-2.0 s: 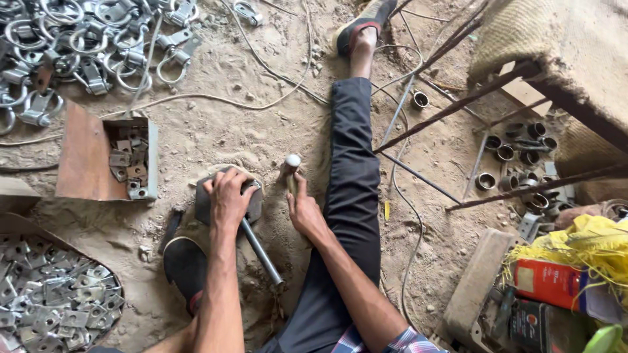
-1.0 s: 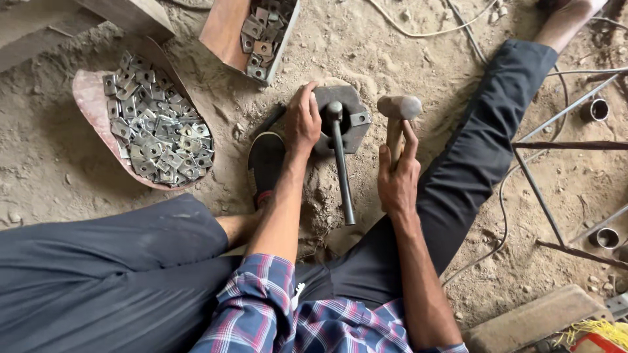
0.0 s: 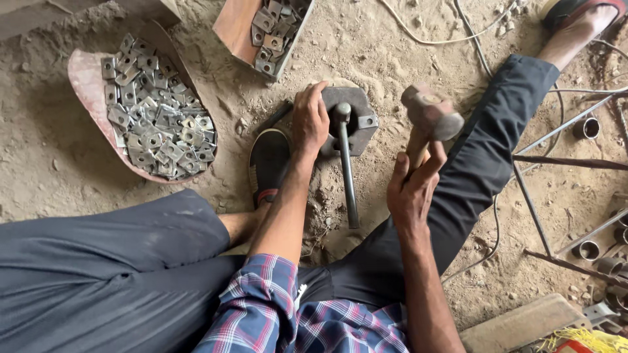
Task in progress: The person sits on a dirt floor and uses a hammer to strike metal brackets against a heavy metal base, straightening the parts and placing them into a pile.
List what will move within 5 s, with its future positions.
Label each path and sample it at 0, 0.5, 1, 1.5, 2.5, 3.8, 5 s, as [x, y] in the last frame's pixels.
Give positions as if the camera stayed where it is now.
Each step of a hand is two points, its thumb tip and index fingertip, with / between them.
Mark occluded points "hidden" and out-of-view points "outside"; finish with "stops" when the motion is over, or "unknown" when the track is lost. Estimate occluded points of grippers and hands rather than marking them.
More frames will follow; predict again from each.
wooden-handled hammer: [424, 132] [386, 137] [401, 135] [399, 139] [395, 135] [362, 133] [361, 133]
left hand: [320, 93]/[324, 80] [324, 94]/[329, 80] [369, 119]/[371, 107] [356, 103]/[357, 102] [330, 91]/[333, 82] [323, 102]/[325, 92] [320, 102]/[324, 94]
right hand: [406, 155]/[429, 144] [380, 160]/[412, 134] [389, 151]/[416, 128] [388, 157]/[413, 135] [384, 154]/[402, 133] [357, 161]/[372, 132] [356, 160]/[372, 134]

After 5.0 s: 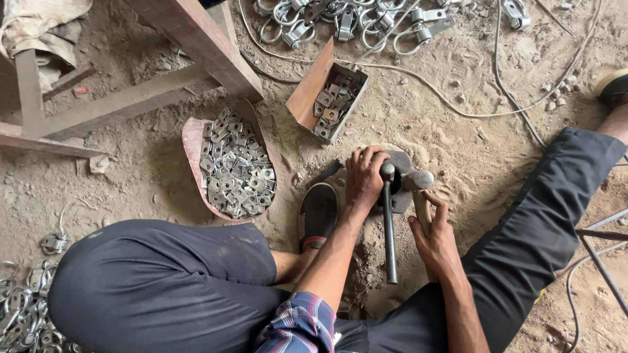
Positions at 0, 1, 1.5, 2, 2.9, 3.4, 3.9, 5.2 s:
wooden-handled hammer: [419, 194] [418, 194] [439, 189] [418, 187] [435, 180] [441, 179] [454, 189] [452, 191]
left hand: [381, 164]/[385, 158] [381, 163]/[386, 158] [378, 164]/[385, 159] [381, 164]/[386, 158] [381, 156]/[393, 150] [398, 155]/[410, 146] [413, 185]/[418, 162] [419, 178]/[423, 170]
right hand: [413, 219]/[430, 196] [412, 215]/[427, 195] [429, 211]/[448, 196] [414, 206]/[428, 188] [426, 202]/[446, 182] [442, 211]/[450, 194] [443, 202]/[464, 188] [443, 208]/[461, 196]

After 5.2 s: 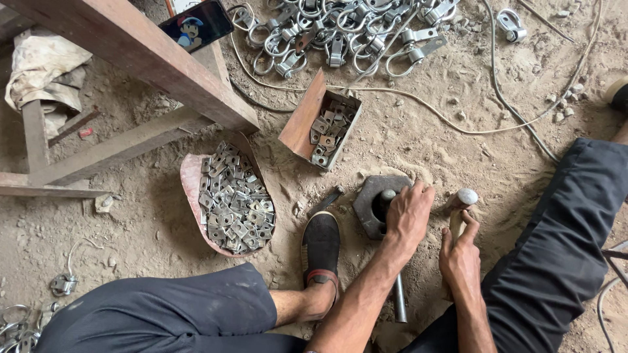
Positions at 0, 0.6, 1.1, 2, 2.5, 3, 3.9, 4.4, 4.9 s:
wooden-handled hammer: [458, 212] [468, 217] [418, 216] [423, 217] [428, 218] [459, 220] stops
left hand: [423, 200]/[426, 191] [388, 178]/[395, 167] [382, 179]/[389, 168] [381, 179]/[390, 174] [381, 183]/[388, 176] [392, 184]/[387, 175] stops
right hand: [450, 230]/[468, 217] [458, 233]/[479, 216] [414, 241]/[423, 221] [422, 244]/[437, 220] [430, 243]/[442, 221] [449, 238]/[467, 224] stops

